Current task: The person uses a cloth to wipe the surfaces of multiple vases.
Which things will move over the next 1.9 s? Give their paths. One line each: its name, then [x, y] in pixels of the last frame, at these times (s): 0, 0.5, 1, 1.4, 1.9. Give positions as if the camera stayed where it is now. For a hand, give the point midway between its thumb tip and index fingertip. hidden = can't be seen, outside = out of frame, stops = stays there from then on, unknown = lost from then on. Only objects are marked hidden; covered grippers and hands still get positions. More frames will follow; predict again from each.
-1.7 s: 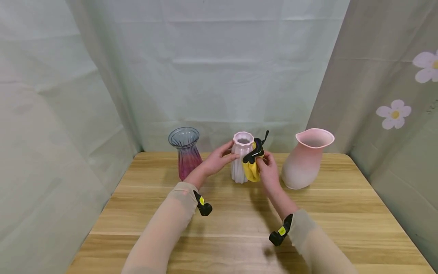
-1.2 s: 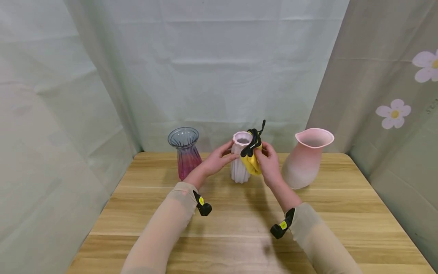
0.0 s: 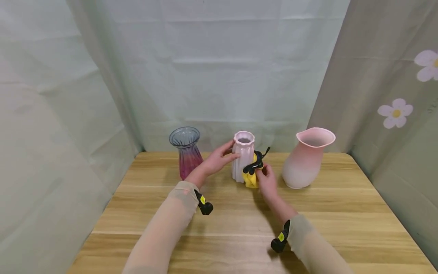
yellow and black cloth: [253, 170] [264, 169] [262, 169] [262, 168] [255, 156]
right hand: [250, 167] [263, 166] [261, 166] [261, 164] [255, 151]

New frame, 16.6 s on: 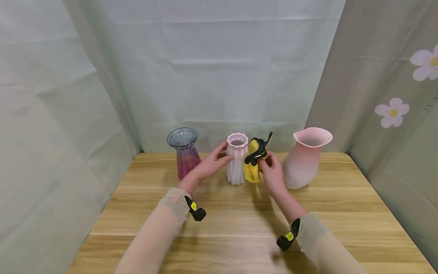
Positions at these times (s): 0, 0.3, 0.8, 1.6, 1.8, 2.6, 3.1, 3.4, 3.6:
yellow and black cloth: [254, 160] [248, 153] [247, 160] [246, 171] [246, 165] [245, 157] [246, 169] [246, 172] [246, 172]
right hand: [252, 156] [246, 147] [244, 155] [243, 167] [244, 160] [243, 152] [244, 164] [243, 169] [242, 169]

